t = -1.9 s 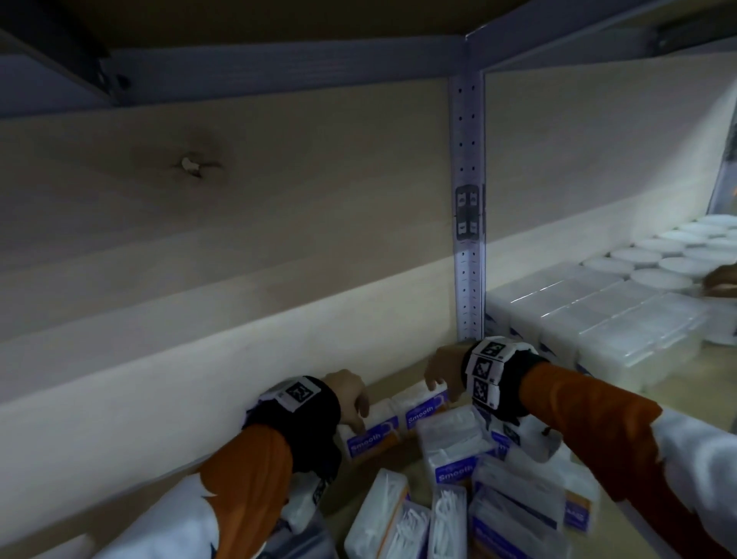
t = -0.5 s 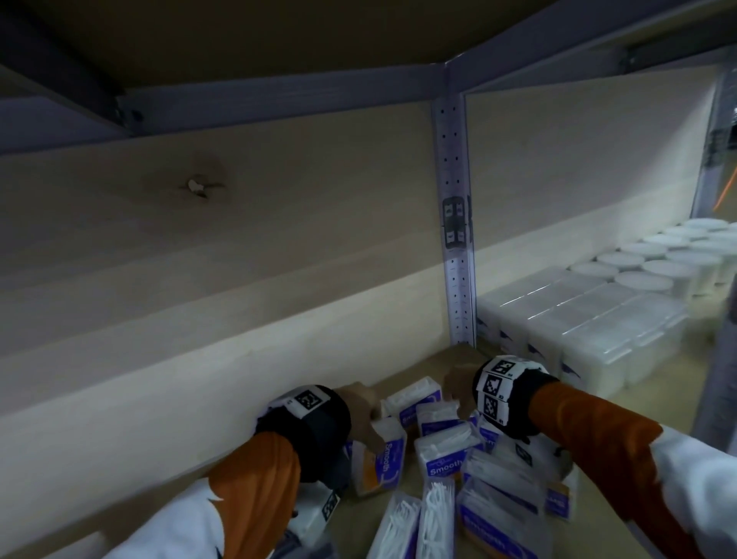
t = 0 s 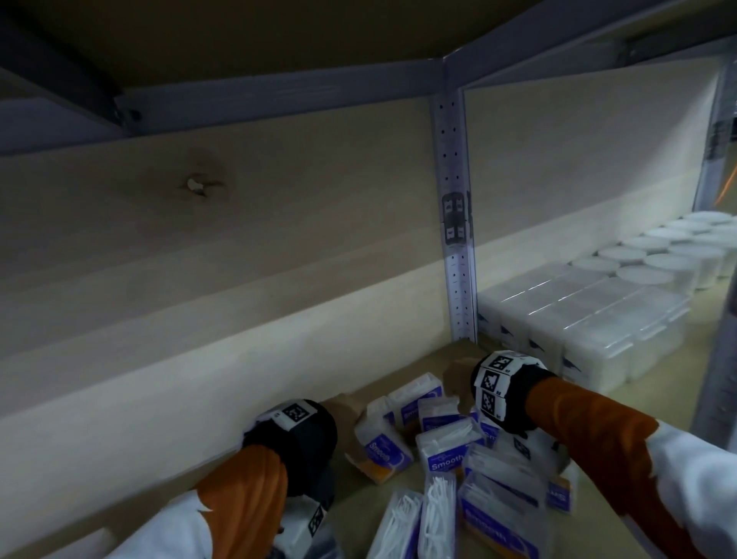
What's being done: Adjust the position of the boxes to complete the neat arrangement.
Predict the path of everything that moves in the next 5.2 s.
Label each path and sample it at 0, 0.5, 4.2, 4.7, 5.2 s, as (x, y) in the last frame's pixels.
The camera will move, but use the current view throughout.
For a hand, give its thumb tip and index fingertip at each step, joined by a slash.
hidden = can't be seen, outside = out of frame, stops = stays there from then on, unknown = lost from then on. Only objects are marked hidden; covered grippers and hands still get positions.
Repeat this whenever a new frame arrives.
Smooth floss pick box: (379, 449) (360, 470) hidden (388, 424) (388, 424)
Smooth floss pick box: (440, 412) (440, 412) hidden (424, 405) (424, 405)
left hand: (362, 453)/(359, 419) (339, 474)/(329, 458) unknown

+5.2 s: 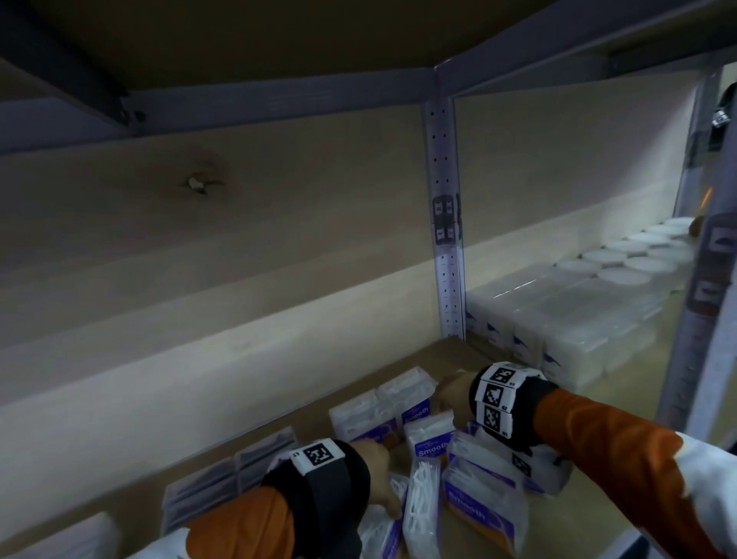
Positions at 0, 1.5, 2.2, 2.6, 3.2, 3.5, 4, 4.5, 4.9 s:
Smooth floss pick box: (383, 521) (386, 460) (386, 455) (384, 450) (383, 447) (382, 447) (382, 447) (385, 447) (386, 451)
Smooth floss pick box: (494, 416) (494, 416) (494, 416) (494, 416) (494, 416) (494, 416) (494, 416) (511, 412) hidden
Smooth floss pick box: hidden (478, 387) (488, 388) (522, 397) (518, 393) (515, 388) (513, 386) hidden hidden
left hand: (398, 509)/(378, 487) (386, 451)/(373, 429) (382, 469)/(366, 442) (378, 461)/(361, 440) (367, 430)/(358, 416) (380, 453)/(362, 420) (382, 456)/(363, 419) (375, 454)/(362, 418) (381, 443)/(367, 421)
right hand: (452, 422)/(427, 406) (502, 397)/(511, 392) (500, 392)/(503, 372) (542, 409)/(541, 390) (509, 413)/(510, 397) (506, 415)/(508, 398) (511, 415)/(512, 390) (511, 408)/(513, 400) (454, 424)/(444, 399)

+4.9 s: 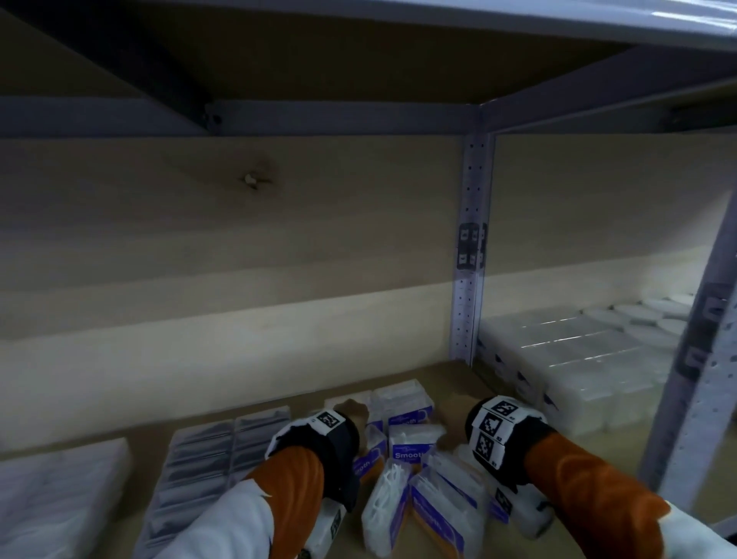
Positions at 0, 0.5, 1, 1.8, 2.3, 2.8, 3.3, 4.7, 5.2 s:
Smooth floss pick box: (370, 453) (370, 453) (376, 444) (374, 443) (374, 442) (377, 445) hidden (353, 433) (353, 433)
Smooth floss pick box: (387, 507) (387, 507) (387, 507) (387, 507) (387, 507) (387, 507) (388, 509) (392, 492) (391, 491)
left hand: (364, 441)/(356, 419) (357, 446)/(356, 428) (360, 435)/(361, 417) (364, 420)/(358, 411) (361, 416)/(362, 405) (377, 439)/(369, 426) (398, 494)/(384, 466) (384, 488)/(375, 453) (373, 484)/(370, 461)
right hand: (435, 440)/(431, 416) (422, 437)/(416, 416) (429, 429)/(408, 402) (423, 417)/(401, 391) (426, 415)/(412, 394) (438, 434)/(437, 416) (446, 472)/(461, 456) (466, 469)/(476, 453) (454, 475)/(458, 443)

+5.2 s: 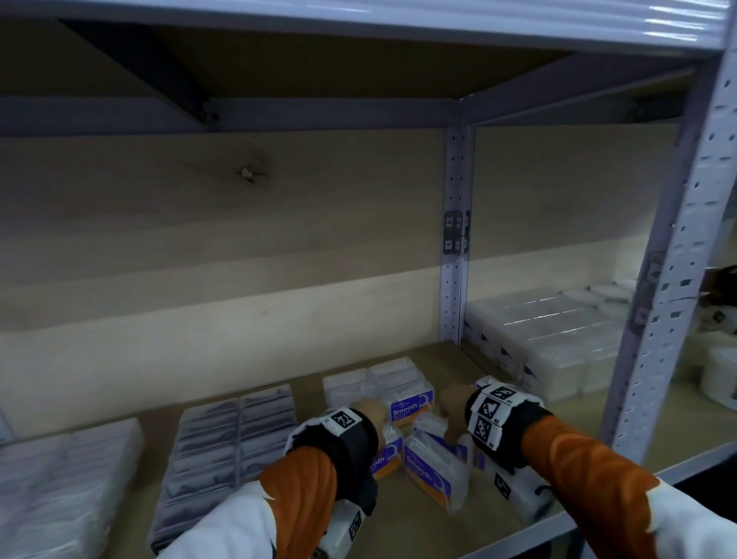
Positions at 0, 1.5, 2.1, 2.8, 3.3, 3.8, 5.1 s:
Smooth floss pick box: (387, 453) (383, 432) (382, 430) hidden hidden hidden (373, 412)
Smooth floss pick box: (438, 433) (412, 416) (412, 415) (416, 409) stops
Smooth floss pick box: (435, 471) (435, 471) (435, 471) (437, 471) (434, 474) (388, 477) (386, 479)
Smooth floss pick box: (478, 458) (478, 458) (478, 458) (478, 458) (510, 458) (480, 477) (462, 459)
Smooth floss pick box: hidden hidden hidden (467, 407) (483, 409) stops
left hand: (370, 446)/(367, 428) (362, 424)/(368, 406) (363, 419)/(365, 391) (411, 434)/(425, 422) (419, 456)/(432, 439) (384, 473)/(382, 449) (382, 474)/(377, 459)
right hand: (443, 435)/(446, 409) (428, 400)/(416, 391) (432, 404)/(419, 391) (474, 419)/(468, 411) (508, 448)/(489, 410) (473, 463)/(462, 426) (488, 481)/(493, 457)

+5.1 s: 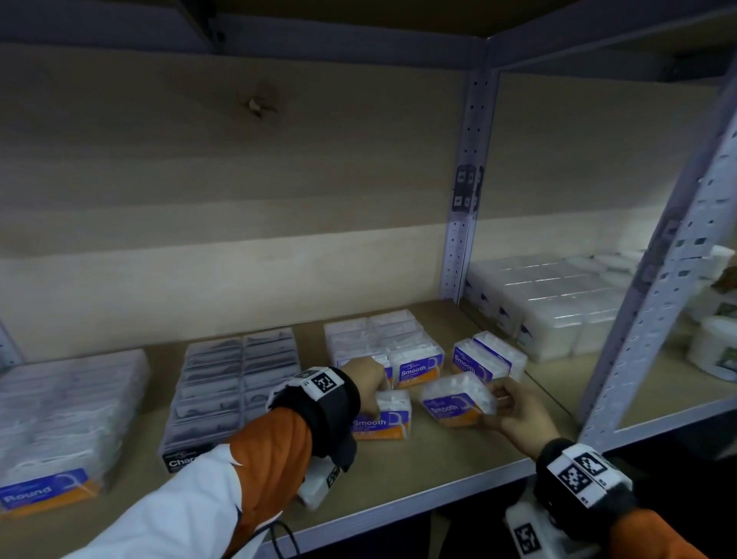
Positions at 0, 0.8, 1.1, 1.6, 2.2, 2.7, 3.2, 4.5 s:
Smooth floss pick box: (381, 417) (381, 417) (383, 414) (386, 389) (386, 389) (386, 388) (386, 387) (395, 377)
Smooth floss pick box: (457, 399) (456, 410) (452, 403) (428, 381) (426, 380) (423, 378) (421, 377) (426, 364)
left hand: (379, 410)/(375, 397) (380, 411)/(383, 395) (379, 408)/(380, 398) (372, 385)/(370, 370) (374, 384)/(371, 369) (369, 391)/(373, 349) (366, 396)/(365, 345) (415, 394)/(402, 345)
right hand: (478, 423)/(485, 401) (461, 417)/(464, 376) (457, 391)/(448, 371) (439, 375)/(422, 354) (437, 371)/(417, 349) (424, 379)/(414, 334) (424, 382)/(411, 336) (464, 346)/(457, 343)

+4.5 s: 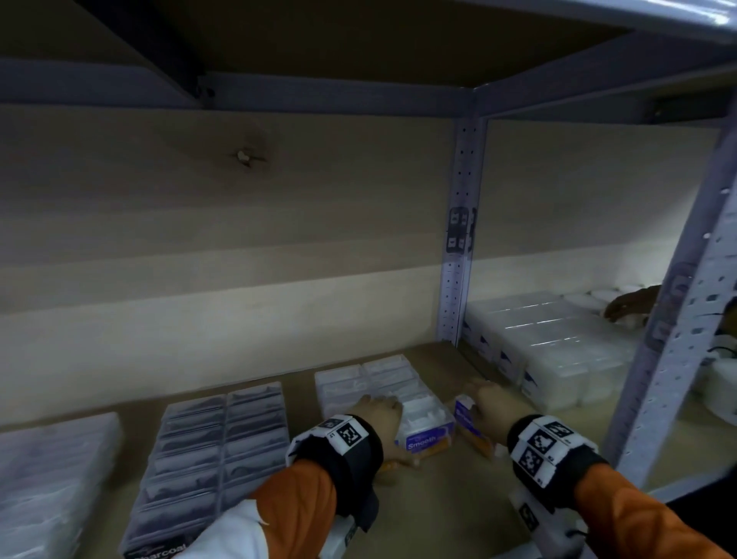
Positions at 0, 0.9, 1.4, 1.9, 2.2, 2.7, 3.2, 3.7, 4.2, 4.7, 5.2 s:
Smooth floss pick box: (391, 445) (358, 443) stops
Smooth floss pick box: (471, 422) hidden hidden (519, 451) (501, 462) (410, 483) (397, 470) stops
Smooth floss pick box: hidden (509, 402) (527, 424) (538, 431) (525, 444) (472, 458) (443, 459) (436, 456) stops
right hand: (465, 401)/(458, 396) (521, 408)/(526, 396) (525, 423)/(542, 409) (538, 431)/(549, 425) (533, 426)/(546, 414) (482, 445)/(470, 416) (450, 435)/(455, 441) (438, 430)/(446, 427) (441, 449)/(425, 403) (442, 445)/(420, 399) (438, 449)/(417, 401)

